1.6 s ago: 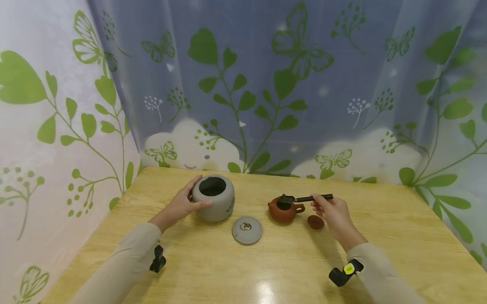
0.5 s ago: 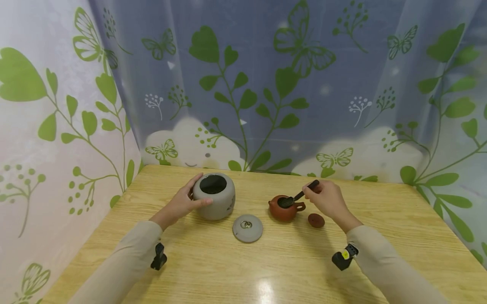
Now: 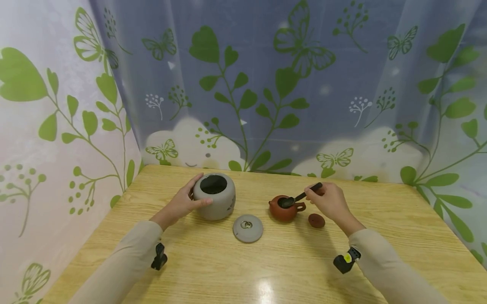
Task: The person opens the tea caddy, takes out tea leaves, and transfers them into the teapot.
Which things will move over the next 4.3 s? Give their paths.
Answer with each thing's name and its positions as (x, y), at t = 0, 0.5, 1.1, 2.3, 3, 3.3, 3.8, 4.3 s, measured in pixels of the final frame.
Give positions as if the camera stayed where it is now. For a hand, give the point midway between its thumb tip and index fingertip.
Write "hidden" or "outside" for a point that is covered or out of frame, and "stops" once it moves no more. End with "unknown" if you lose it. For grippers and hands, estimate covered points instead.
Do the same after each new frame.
black tea scoop: (302, 195) (303, 190) (279, 183) (228, 185) (225, 185) (222, 185) (224, 186) (225, 187)
right hand: (302, 189) (304, 184) (283, 179) (231, 179) (227, 179) (222, 184) (223, 184) (227, 183)

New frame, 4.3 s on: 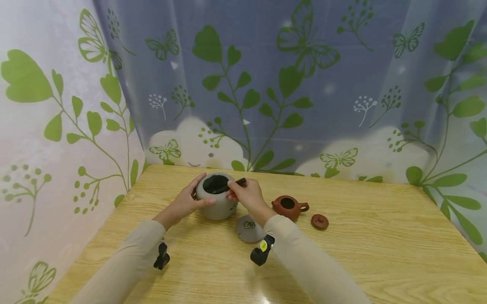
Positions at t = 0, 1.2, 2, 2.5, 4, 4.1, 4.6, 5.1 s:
black tea scoop: (228, 187) (232, 184) (258, 183) (282, 187) (314, 200) (313, 199) (306, 194) (308, 194)
right hand: (229, 183) (240, 179) (265, 178) (287, 183) (318, 193) (317, 191) (307, 187) (308, 188)

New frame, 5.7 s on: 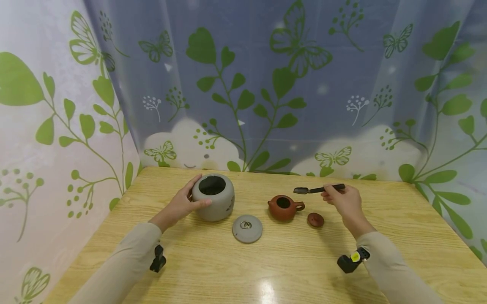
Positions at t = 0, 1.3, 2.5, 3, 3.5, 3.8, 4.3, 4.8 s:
black tea scoop: (319, 190) (324, 205) stops
right hand: (321, 184) (328, 205) (324, 210) (323, 210) (324, 209) (323, 205) (317, 206) (313, 213)

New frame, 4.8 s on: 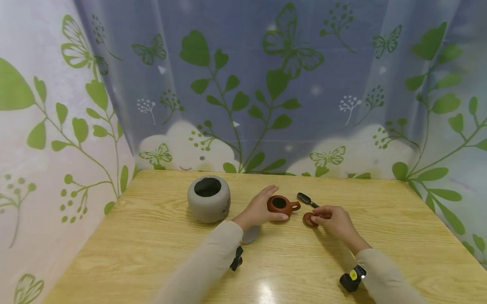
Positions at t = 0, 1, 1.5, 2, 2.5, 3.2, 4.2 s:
small red clay teapot lid: (310, 220) (310, 218) (304, 204) (285, 199) (278, 203) (279, 203) hidden
left hand: (281, 198) (281, 201) (280, 201) (281, 201) (280, 201) (280, 201) (248, 171)
right hand: (309, 212) (308, 212) (302, 199) (284, 194) (278, 197) (278, 197) (265, 191)

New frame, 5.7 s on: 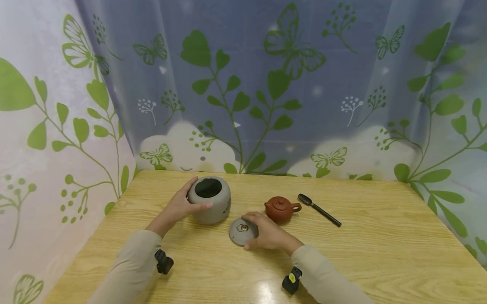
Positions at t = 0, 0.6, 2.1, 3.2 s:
round gray tea caddy lid: (243, 231) (244, 230) (229, 187) (207, 187)
right hand: (243, 226) (244, 226) (229, 184) (208, 185)

